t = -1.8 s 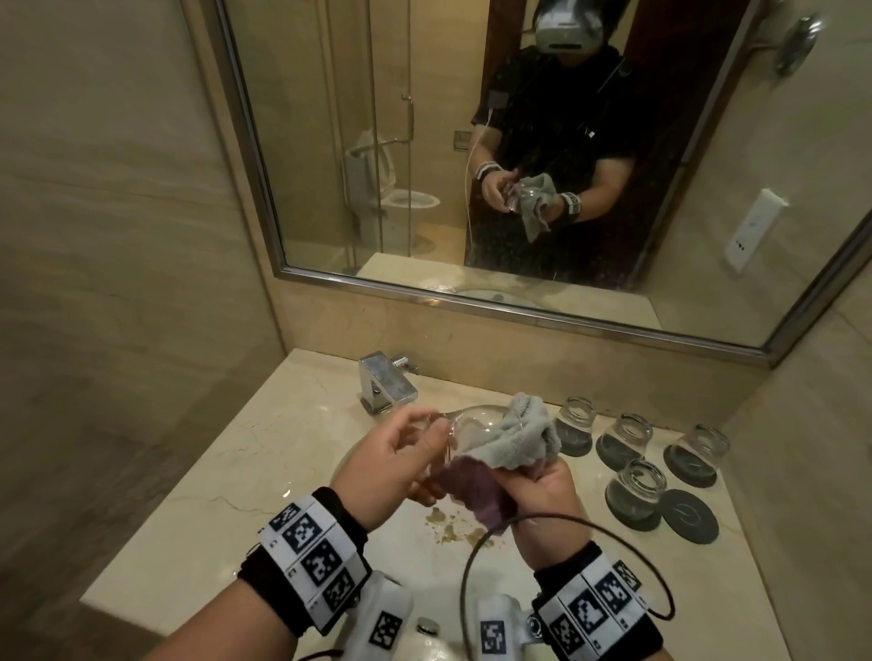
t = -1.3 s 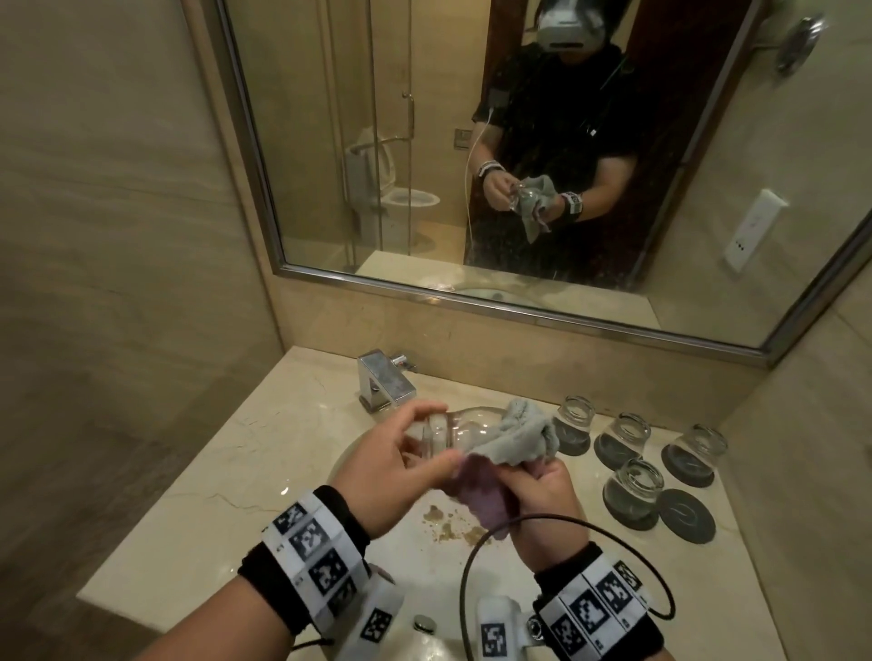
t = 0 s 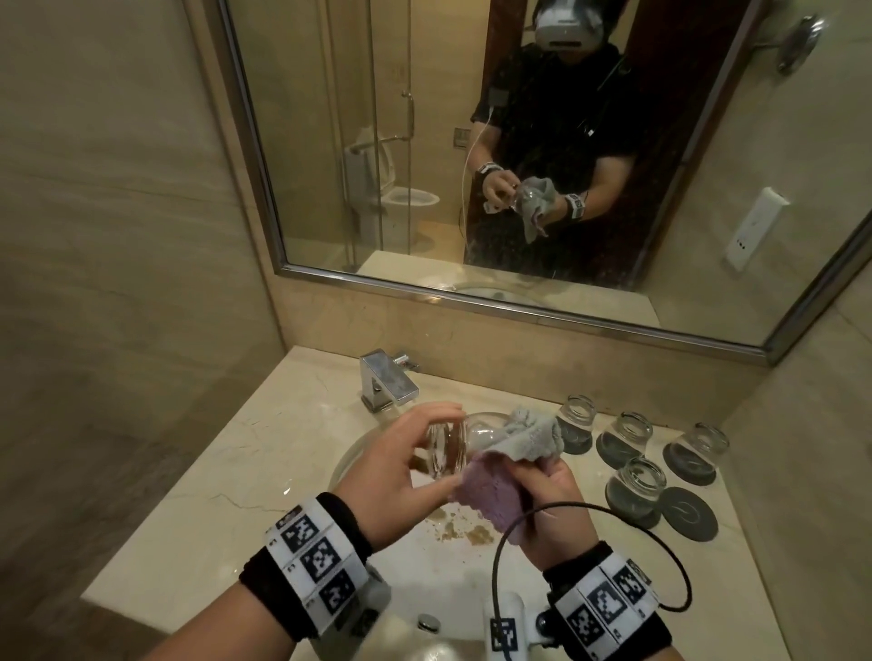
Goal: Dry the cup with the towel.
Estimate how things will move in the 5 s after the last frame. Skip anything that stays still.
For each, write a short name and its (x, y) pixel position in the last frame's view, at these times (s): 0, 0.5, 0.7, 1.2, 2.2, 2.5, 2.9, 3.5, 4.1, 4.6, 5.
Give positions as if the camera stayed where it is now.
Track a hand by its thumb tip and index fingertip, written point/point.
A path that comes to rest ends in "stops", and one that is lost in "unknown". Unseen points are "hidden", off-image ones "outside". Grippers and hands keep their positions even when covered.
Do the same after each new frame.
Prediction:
grey and purple towel: (508, 462) (496, 480) (508, 472) (497, 477) (510, 452) (505, 463) (498, 464) (510, 461) (511, 464) (511, 463) (507, 471)
left hand: (469, 479)/(465, 413) (463, 482)/(465, 421) (474, 466)/(470, 406) (461, 436)/(454, 405) (460, 463)/(448, 428) (468, 472)/(453, 433) (463, 446)/(456, 425) (477, 458)/(467, 421) (464, 438)/(459, 417) (454, 430)/(458, 429) (468, 448)/(452, 418)
right hand: (506, 476)/(484, 437) (481, 476)/(461, 462) (499, 473)/(471, 442) (466, 476)/(462, 464) (479, 453)/(496, 442) (475, 483)/(485, 423) (476, 464)/(488, 420) (496, 448)/(492, 422) (505, 445)/(494, 423) (497, 452)/(500, 417) (498, 463)/(495, 428)

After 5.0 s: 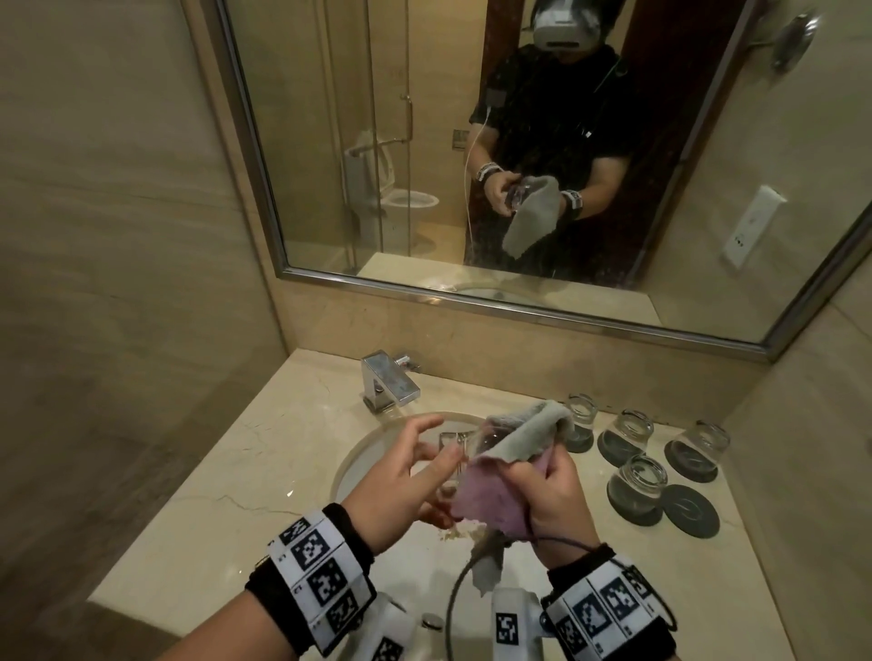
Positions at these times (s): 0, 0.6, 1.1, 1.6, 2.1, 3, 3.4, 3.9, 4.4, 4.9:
clear glass cup: (474, 452) (478, 457) (477, 454) (476, 460) (477, 450) (469, 433) (469, 432) (475, 428) (472, 438) (459, 446)
grey and purple towel: (507, 469) (518, 465) (517, 464) (513, 467) (512, 461) (511, 445) (507, 444) (507, 447) (497, 455) (498, 469)
left hand: (468, 446)/(452, 417) (486, 490)/(481, 425) (480, 451)/(465, 416) (454, 425)/(462, 447) (473, 440)/(464, 432) (480, 451)/(471, 407) (481, 452)/(467, 400) (468, 407)/(460, 400) (459, 412)/(454, 418) (480, 459)/(465, 411)
right hand: (498, 461)/(495, 427) (515, 447)/(502, 421) (515, 445)/(503, 418) (506, 452)/(502, 425) (503, 453)/(498, 420) (501, 421)/(493, 409) (497, 407)/(485, 407) (505, 416)/(491, 408) (478, 447)/(482, 416) (493, 417)/(462, 424)

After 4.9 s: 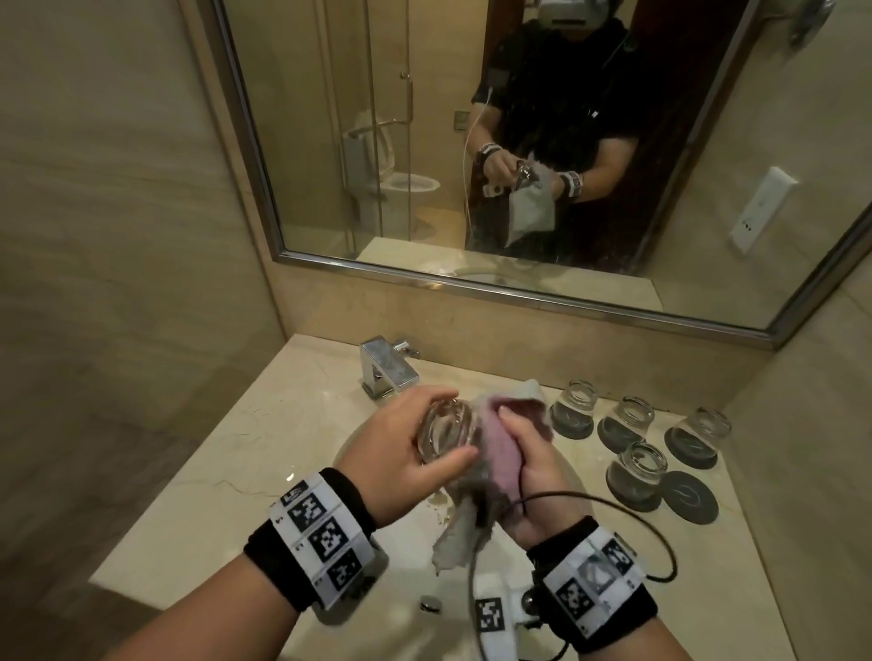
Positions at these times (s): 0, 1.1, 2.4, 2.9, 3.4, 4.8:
clear glass cup: (456, 432) (486, 451) (473, 441) (468, 457) (467, 447) (479, 452)
grey and purple towel: (496, 455) (524, 438) (511, 449) (509, 452) (505, 455) (513, 466)
left hand: (477, 445)/(463, 397) (476, 412)/(469, 436) (479, 445)/(461, 381) (468, 415)/(457, 413) (483, 454)/(463, 404) (494, 478)/(484, 399)
right hand: (492, 403)/(460, 410) (504, 423)/(490, 410) (502, 415)/(483, 421) (496, 427)/(484, 422) (491, 421)/(482, 422) (506, 403)/(480, 427)

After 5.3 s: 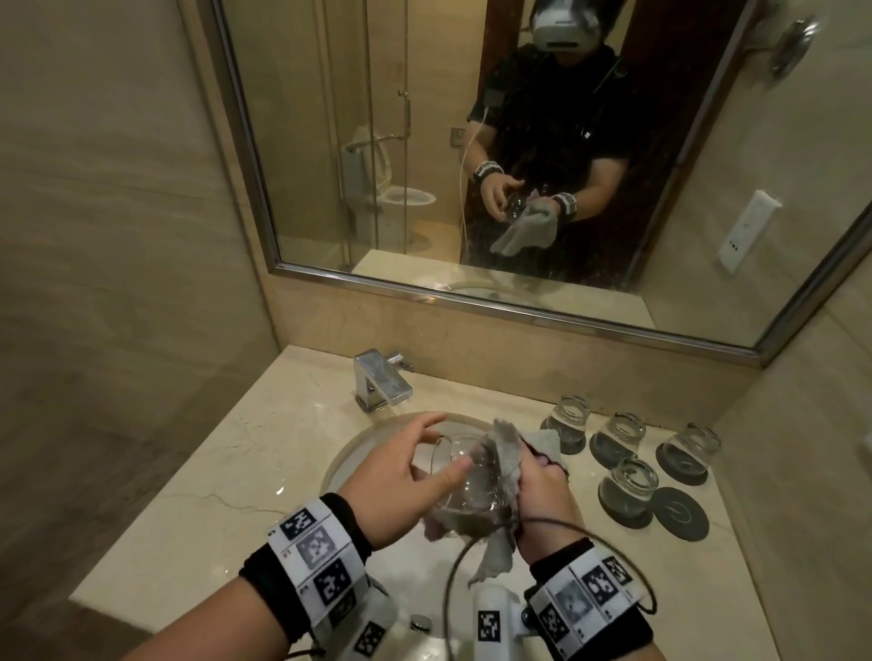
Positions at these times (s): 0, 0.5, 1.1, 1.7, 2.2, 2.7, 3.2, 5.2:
clear glass cup: (466, 476) (468, 469) (476, 466) (469, 460) (472, 455) (490, 465) (469, 472) (466, 452)
grey and purple towel: (504, 484) (508, 476) (509, 480) (512, 468) (513, 464) (520, 476) (505, 486) (502, 469)
left hand: (471, 461)/(455, 410) (478, 457)/(461, 424) (492, 496)/(489, 414) (481, 454)/(466, 413) (484, 470)/(470, 411) (497, 495)/(490, 418) (482, 483)/(460, 427) (429, 440)/(460, 454)
right hand: (504, 422)/(486, 460) (503, 417)/(486, 437) (507, 409)/(481, 434) (505, 403)/(486, 446) (506, 414)/(497, 444) (513, 423)/(494, 450) (500, 426)/(477, 448) (466, 494)/(472, 480)

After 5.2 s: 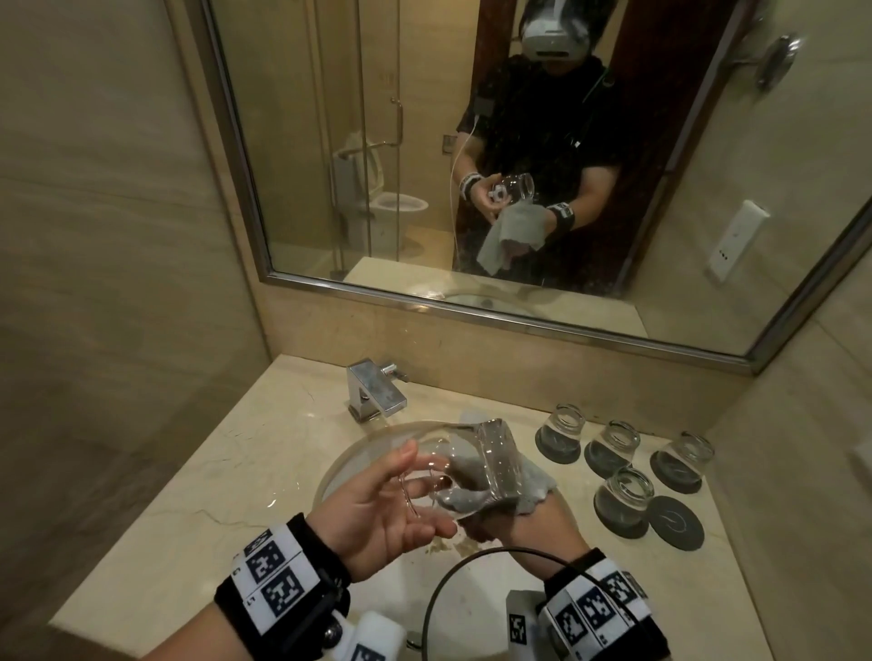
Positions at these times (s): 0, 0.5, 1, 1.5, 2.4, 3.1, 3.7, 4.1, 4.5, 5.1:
clear glass cup: (463, 470) (454, 467) (476, 469) (589, 458) (690, 505) stops
grey and purple towel: (499, 485) (469, 491) (475, 492) (519, 464) (538, 463) (536, 468) (539, 471) (532, 522) (568, 545) (647, 579)
left hand: (426, 459)/(457, 471) (418, 448)/(444, 463) (453, 458)/(465, 459) (502, 414)/(515, 434) (513, 416)/(525, 432) (511, 426)/(522, 435) (518, 427)/(528, 436) (535, 454)/(544, 469) (517, 473)/(521, 483) (483, 473)/(487, 485)
right hand: (462, 511)/(469, 496) (457, 518)/(453, 503) (505, 455)/(505, 432) (613, 452)/(631, 433) (678, 486)/(714, 477) (667, 497)/(700, 488) (588, 469)/(602, 443) (536, 498)/(539, 473) (595, 520)/(590, 514) (681, 573)/(678, 564)

